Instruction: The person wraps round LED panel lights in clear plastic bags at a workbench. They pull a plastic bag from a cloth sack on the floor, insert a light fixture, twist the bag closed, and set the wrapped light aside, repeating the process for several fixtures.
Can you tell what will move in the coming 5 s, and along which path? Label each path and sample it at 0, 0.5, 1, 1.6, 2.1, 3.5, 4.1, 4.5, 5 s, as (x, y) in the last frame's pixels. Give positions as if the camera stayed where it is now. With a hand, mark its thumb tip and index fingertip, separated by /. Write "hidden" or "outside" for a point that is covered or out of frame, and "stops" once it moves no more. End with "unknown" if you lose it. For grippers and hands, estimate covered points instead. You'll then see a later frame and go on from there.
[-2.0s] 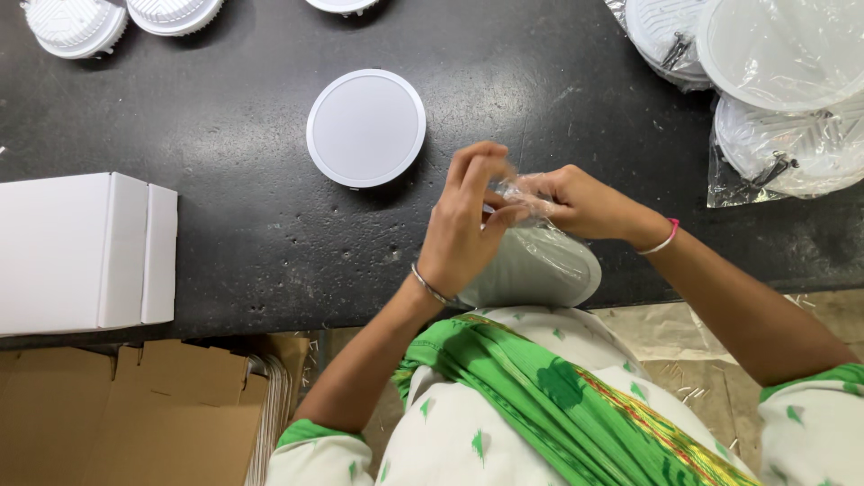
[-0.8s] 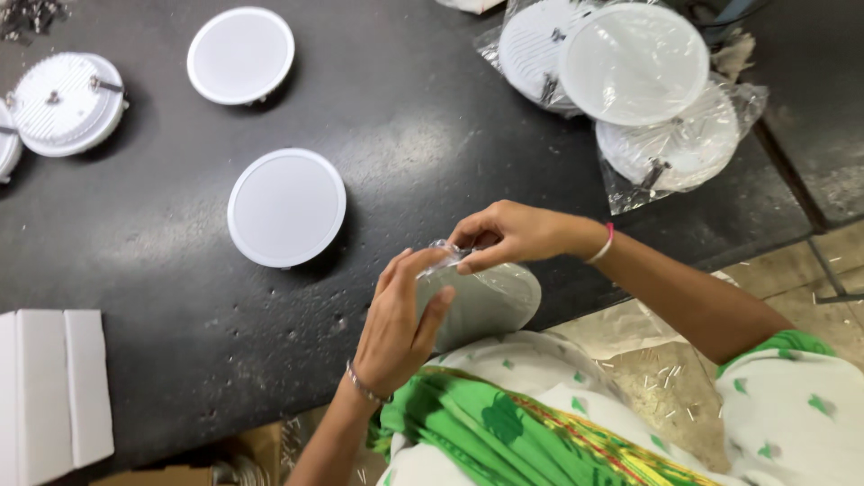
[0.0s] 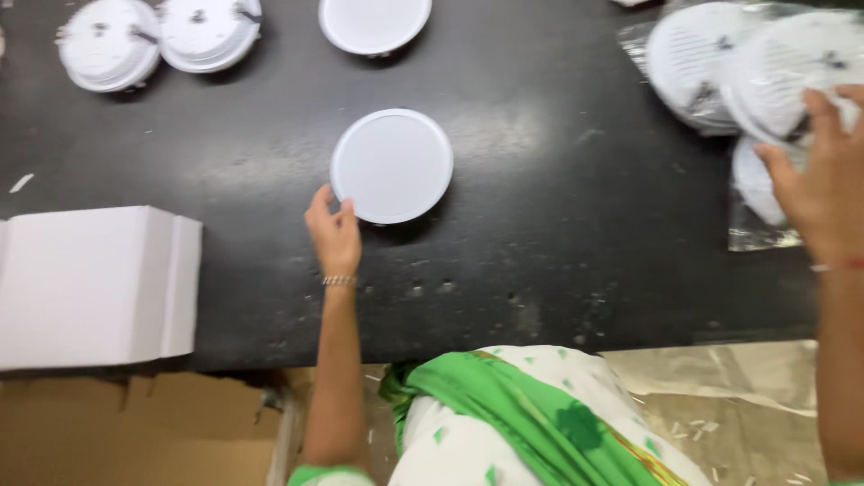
round white LED light in clear bag: (802, 81) (754, 103) stops
round white LED panel light: (391, 166) (515, 207) (562, 232) (488, 171) stops
round white LED panel light: (375, 16) (375, 16) (378, 10) (346, 182) (361, 205) stops
white cloth sack: (709, 374) (709, 374) (709, 374) (709, 374) (685, 355) (671, 476) outside (712, 379) (712, 379)
clear plastic bag: hidden hidden hidden hidden hidden hidden hidden (849, 399) outside
left hand: (347, 201)/(327, 185) (459, 209)/(449, 183) (355, 29)/(328, 15) (317, 227)/(299, 205) (336, 232)/(311, 211) (763, 454)/(842, 475) outside (795, 404)/(822, 358) (858, 413)/outside
right hand: (753, 154)/(794, 114) (549, 213)/(575, 178) (595, 281)/(612, 270) (528, 208)/(536, 190) (796, 333)/(825, 338) (728, 445)/(726, 438) (767, 387)/(768, 391) (837, 401)/(841, 399) outside

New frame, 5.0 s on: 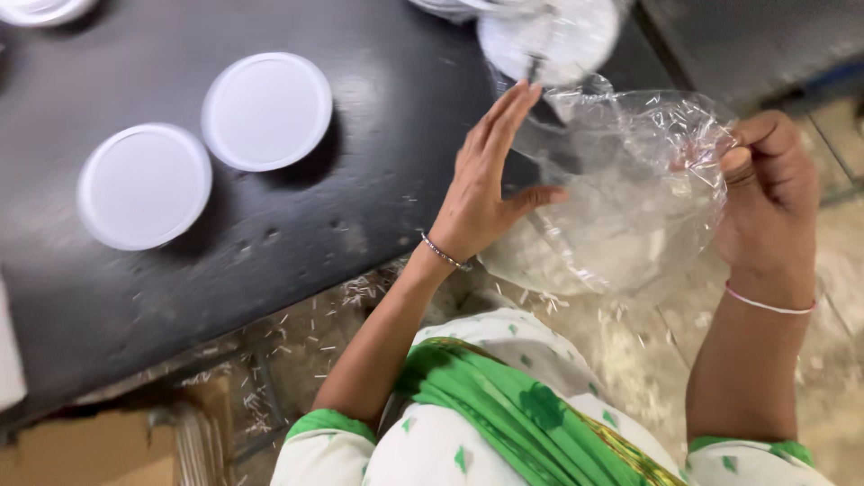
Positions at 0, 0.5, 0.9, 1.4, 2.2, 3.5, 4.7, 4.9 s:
round white LED panel light: (144, 186) (144, 186) (144, 186) (144, 186) (144, 186) (144, 186) (236, 101) (259, 134)
clear plastic bag: (614, 182) (146, 214) outside outside (53, 162) outside (56, 180) (83, 185)
clear plastic bag: (648, 182) (188, 254) (81, 267) (206, 234) (267, 290) outside stops
left hand: (565, 198)/(525, 89) outside outside outside outside outside (133, 189)/(111, 131) (156, 182)/(134, 115)
right hand: (731, 155)/(727, 151) (354, 157)/(354, 168) (281, 178)/(282, 189) (343, 181)/(346, 187) (335, 305)/(339, 302) (12, 37)/outside (270, 34)/(264, 49) (304, 81)/(294, 92)

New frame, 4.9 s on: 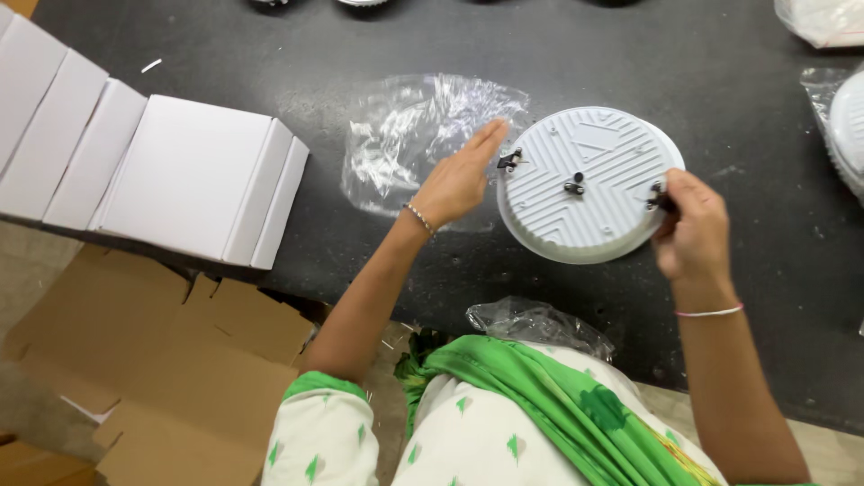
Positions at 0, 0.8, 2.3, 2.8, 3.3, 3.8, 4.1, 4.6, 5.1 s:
round white LED panel light: (585, 184) (505, 208) (427, 185) (509, 260) (511, 275) (516, 290) (512, 284) (520, 293) (524, 297)
clear plastic bag: (425, 142) (408, 162) (431, 194) (505, 242) (507, 263) (514, 276) (512, 273) (518, 280) (523, 284)
left hand: (474, 171)/(509, 113) (460, 234)/(491, 179) (461, 219)/(482, 199) (439, 195)/(455, 199) (499, 221)/(492, 208) (506, 217)/(500, 208) (467, 236)/(516, 219) (517, 223)/(514, 206) (512, 250)/(500, 190)
right hand: (676, 171)/(657, 175) (575, 207)/(557, 213) (495, 179)/(487, 174) (559, 179)/(540, 180) (535, 235)/(516, 221) (517, 255)/(537, 247) (533, 253)/(528, 247) (528, 248)/(527, 241) (529, 232)/(525, 237)

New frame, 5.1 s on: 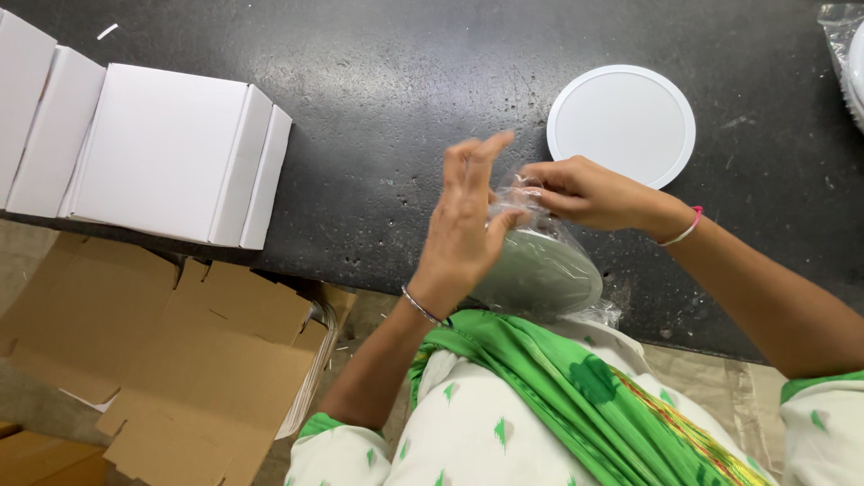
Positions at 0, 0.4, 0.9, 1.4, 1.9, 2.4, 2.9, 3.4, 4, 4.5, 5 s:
round white LED panel light: (532, 266) (534, 264) (610, 207) (802, 187) stops
clear plastic bag: (532, 252) (535, 255) (615, 201) (801, 185) stops
clear plastic bag: (594, 313) (594, 313) (594, 313) (594, 313) (562, 314) (479, 215) (469, 133) (490, 167) (496, 180) (425, 167) (425, 175)
left hand: (515, 217)/(501, 152) (498, 227)/(521, 214) (491, 164)/(482, 129) (518, 253)/(498, 228) (495, 318)/(493, 305) (391, 226)/(403, 166) (410, 189)/(396, 154) (532, 216)/(522, 195) (422, 193)/(419, 196) (349, 173)/(319, 151) (456, 157)/(409, 119)
right hand: (531, 197)/(526, 202) (532, 200)/(530, 204) (682, 175)/(684, 173) (818, 254)/(807, 264) (575, 315)/(572, 301) (530, 183)/(535, 184) (551, 107)/(554, 88) (499, 196)/(488, 158) (445, 152)/(449, 93) (478, 211)/(489, 149) (577, 195)/(587, 154)

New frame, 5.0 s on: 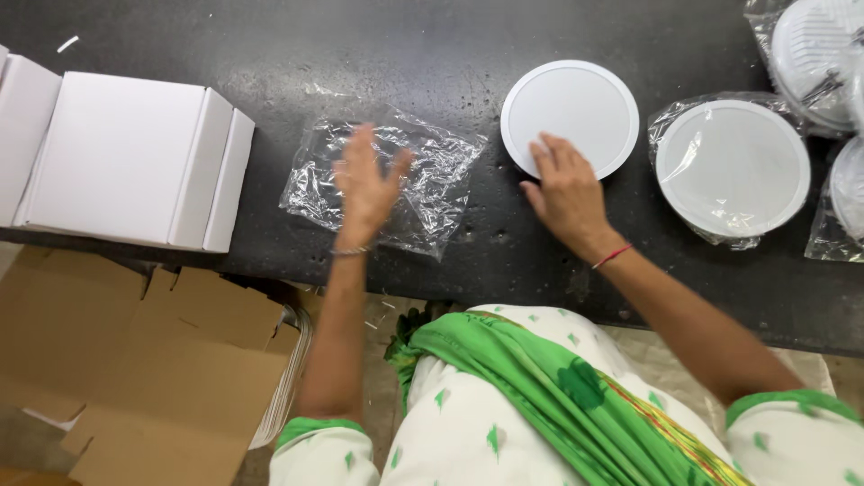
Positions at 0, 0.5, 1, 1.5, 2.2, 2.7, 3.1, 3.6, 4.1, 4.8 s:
round white LED panel light: (570, 121) (622, 79) (529, 190) (475, 205) (412, 125) (411, 122) (458, 137) (519, 248) (525, 253) (532, 259)
clear plastic bag: (385, 175) (372, 183) (390, 180) (414, 137) (411, 120) (425, 124) (482, 115) (520, 230) (524, 241) (532, 252)
left hand: (413, 156)/(368, 122) (443, 187)/(433, 158) (477, 157)/(456, 137) (509, 170)/(488, 141) (480, 171)/(465, 127) (423, 163)/(440, 137) (438, 127)/(444, 114) (496, 196)/(491, 179) (524, 184)/(522, 166) (548, 203)/(539, 180)
right hand: (527, 188)/(532, 148) (681, 50)/(667, 54) (595, 210)/(583, 195) (531, 232)/(518, 212) (462, 146)/(447, 147) (468, 163)/(460, 158) (630, 106)/(629, 81) (555, 198)/(532, 187) (535, 216)/(528, 202) (533, 200)/(525, 200)

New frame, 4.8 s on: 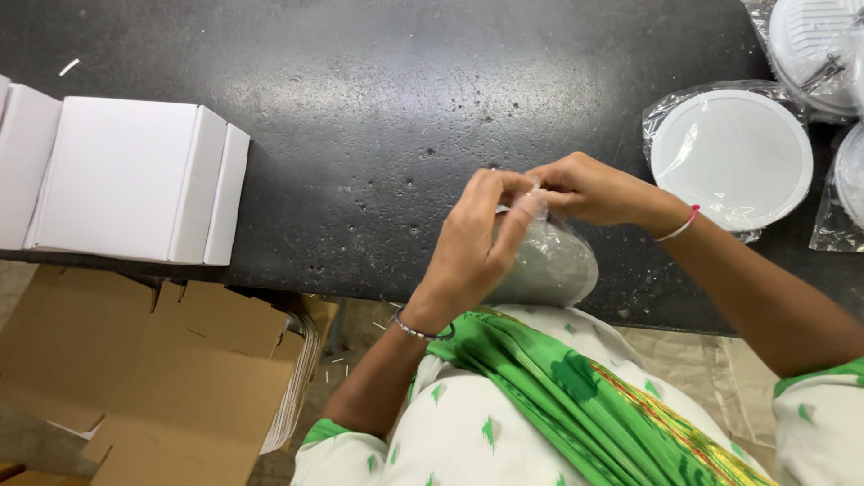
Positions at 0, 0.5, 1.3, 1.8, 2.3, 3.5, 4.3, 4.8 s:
round white LED panel light: (529, 259) (525, 262) (527, 272) (716, 162) (725, 162) stops
clear plastic bag: (529, 251) (525, 251) (527, 267) (716, 157) stops
stacked pair of round white LED lights: outside outside outside outside outside outside (548, 147) (547, 179)
stacked pair of round white LED lights: outside outside outside outside outside outside (405, 39) (399, 176)
left hand: (538, 204)/(529, 182) (521, 217)/(512, 187) (499, 218)/(510, 194) (518, 194)/(521, 171) (489, 198)/(489, 185) outside (379, 84)/(372, 73) (362, 220)/(362, 203)
right hand: (528, 199)/(521, 199) (525, 196)/(520, 200) (549, 256)/(545, 231) (700, 237)/(707, 229) (643, 154)/(647, 126) (587, 21)/(602, 8) (608, 199)/(619, 179) (621, 218)/(616, 203)

